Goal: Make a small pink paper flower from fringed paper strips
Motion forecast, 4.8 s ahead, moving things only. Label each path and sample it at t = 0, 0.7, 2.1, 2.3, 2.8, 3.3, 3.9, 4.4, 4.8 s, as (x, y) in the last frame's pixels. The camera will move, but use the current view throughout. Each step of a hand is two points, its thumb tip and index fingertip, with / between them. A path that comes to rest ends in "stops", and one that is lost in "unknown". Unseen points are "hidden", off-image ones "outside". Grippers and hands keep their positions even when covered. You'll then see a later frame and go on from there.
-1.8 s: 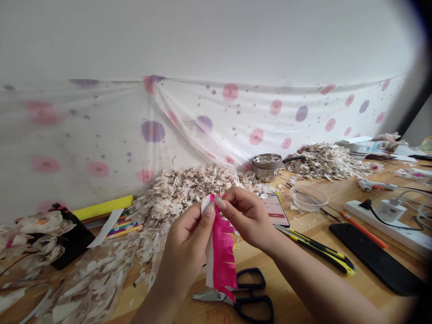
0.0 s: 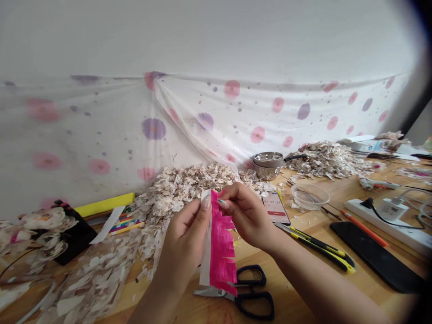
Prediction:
pink fringed paper strip with white edge: (219, 241) (221, 238) (219, 242) (219, 242) (213, 245) (206, 254) (206, 249) stops
left hand: (213, 201)/(211, 223) (215, 202)/(226, 213) (213, 201)/(211, 228) (213, 199)/(210, 229) (213, 200)/(215, 221) (211, 203)/(212, 224) (212, 200)/(208, 225) (211, 200)/(209, 223) (211, 200)/(211, 223)
right hand: (221, 202)/(224, 210) (217, 205)/(222, 211) (217, 202)/(224, 207) (217, 203)/(224, 204) (218, 209)/(223, 213) (217, 210)/(224, 217) (215, 205)/(224, 216) (213, 214)/(219, 207) (218, 203)/(220, 214)

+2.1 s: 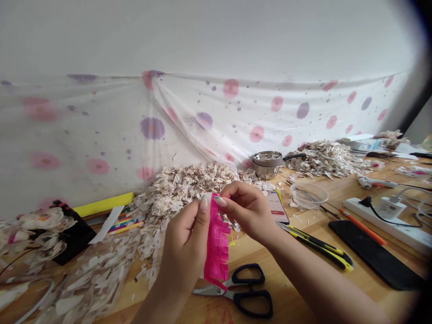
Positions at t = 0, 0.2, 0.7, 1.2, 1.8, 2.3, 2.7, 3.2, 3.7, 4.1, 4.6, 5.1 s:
pink fringed paper strip with white edge: (217, 241) (217, 241) (211, 244) (204, 253) (204, 249) (204, 246) (205, 247) (206, 244) (200, 238) (202, 241) (202, 231) (200, 224)
left hand: (211, 200)/(209, 228) (211, 198)/(208, 228) (211, 199)/(213, 220) (209, 202)/(210, 224) (210, 200)/(206, 224) (209, 199)/(207, 223) (209, 199)/(209, 222) (208, 200)/(207, 223) (198, 195)/(196, 219) (203, 195)/(206, 212) (197, 196)/(194, 225) (193, 195)/(187, 222)
right hand: (215, 201)/(222, 206) (214, 202)/(222, 204) (216, 209)/(221, 212) (215, 209)/(222, 216) (213, 205)/(222, 215) (211, 213)/(217, 207) (216, 203)/(218, 213) (208, 217)/(217, 203) (213, 217)/(220, 207) (213, 215)/(215, 208) (205, 230)/(208, 210) (206, 219)/(210, 213)

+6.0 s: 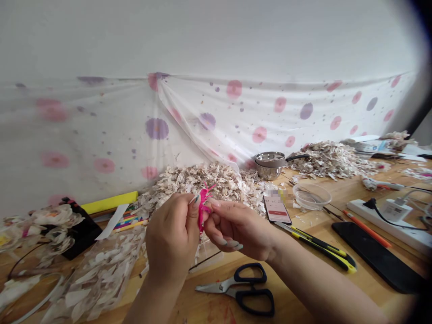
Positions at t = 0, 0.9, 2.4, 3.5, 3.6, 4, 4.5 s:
pink fringed paper strip with white edge: (203, 211) (196, 282) (206, 320) (203, 321) (203, 321) outside outside
left hand: (192, 200)/(197, 207) (202, 251)/(204, 246) (214, 288)/(214, 288) (217, 285)/(217, 300) (219, 284)/(219, 299) outside (215, 309)/(217, 309)
right hand: (209, 201)/(211, 228) (208, 268)/(217, 270) (222, 293)/(211, 296) (228, 300)/(216, 304) (235, 303)/(216, 305) (201, 215)/(201, 217) (188, 198)/(191, 194)

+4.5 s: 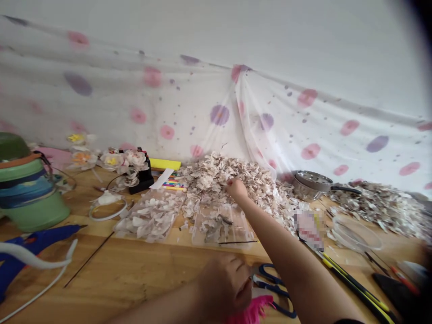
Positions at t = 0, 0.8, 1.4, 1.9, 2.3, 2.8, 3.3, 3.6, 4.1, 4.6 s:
pink fringed paper strip with white edge: (248, 310) (267, 319) stops
small translucent white petal: (227, 184) (236, 234) (238, 247) (238, 243) (239, 243) (240, 241) stops
left hand: (247, 284)/(248, 286) (239, 239)/(239, 232) (241, 243)/(243, 241) (237, 241)/(239, 247) (243, 247)/(242, 257) (246, 246)/(243, 256) (246, 248)/(242, 257) (244, 245)/(244, 254) (242, 241)/(243, 247) (241, 246)/(243, 244)
right hand: (225, 185)/(227, 182) (240, 241)/(235, 238) (240, 248)/(242, 236) (245, 248)/(242, 248) (241, 245)/(238, 241) (242, 241)/(239, 242) (241, 242)/(238, 239) (244, 239)/(239, 240) (246, 241)/(241, 237) (247, 237)/(245, 238)

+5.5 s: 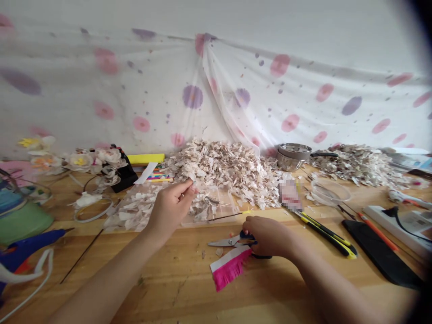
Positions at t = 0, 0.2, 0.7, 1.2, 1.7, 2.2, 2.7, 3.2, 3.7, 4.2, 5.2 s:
dark-handled scissors: (236, 242) (234, 242) (238, 208) (229, 218) (222, 222) (224, 220) (223, 221) (223, 219) (223, 218) (222, 217) (227, 212)
small translucent white petal: (194, 184) (190, 181) (191, 183) (200, 189) (205, 195) (206, 196) (207, 196) (205, 193) (204, 192) (206, 194) (202, 193)
left hand: (194, 188)/(197, 189) (189, 184)/(190, 189) (190, 183)/(190, 190) (197, 192)/(198, 197) (202, 199)/(203, 201) (204, 200)/(205, 203) (204, 201)/(205, 204) (204, 198)/(204, 205) (203, 197)/(202, 205) (203, 197)/(203, 206) (202, 194)/(202, 201)
right hand: (255, 247)/(244, 237) (251, 245)/(245, 238) (236, 222)/(240, 210) (229, 250)/(220, 220) (223, 244)/(218, 237) (226, 243)/(217, 235) (224, 243)/(216, 237) (222, 240)/(220, 239) (220, 241)/(222, 243) (219, 240)/(224, 242) (223, 229)/(236, 232)

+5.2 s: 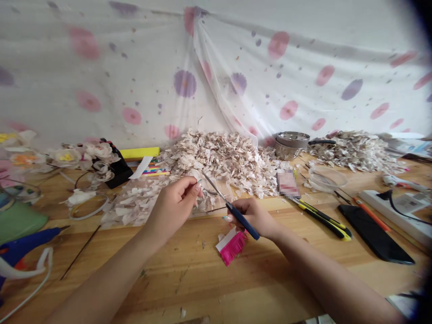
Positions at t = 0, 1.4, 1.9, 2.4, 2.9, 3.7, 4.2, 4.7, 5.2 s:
dark-handled scissors: (226, 202) (238, 194) (234, 196) (238, 193) (223, 212) stops
small translucent white petal: (200, 184) (223, 205) (224, 207) (217, 205) (207, 192) (210, 195) (208, 194) stops
left hand: (200, 185)/(200, 193) (221, 205)/(221, 211) (223, 211)/(225, 211) (218, 202)/(217, 202) (206, 192)/(206, 196) (208, 195)/(210, 197) (207, 194)/(208, 197) (206, 193)/(206, 197) (204, 192)/(203, 199)
right hand: (223, 219)/(235, 221) (226, 206)/(230, 208) (229, 211)/(232, 212) (229, 200)/(228, 204) (225, 233)/(216, 227) (222, 230)/(219, 230) (219, 229)/(221, 232) (218, 230)/(225, 232) (218, 226)/(228, 230)

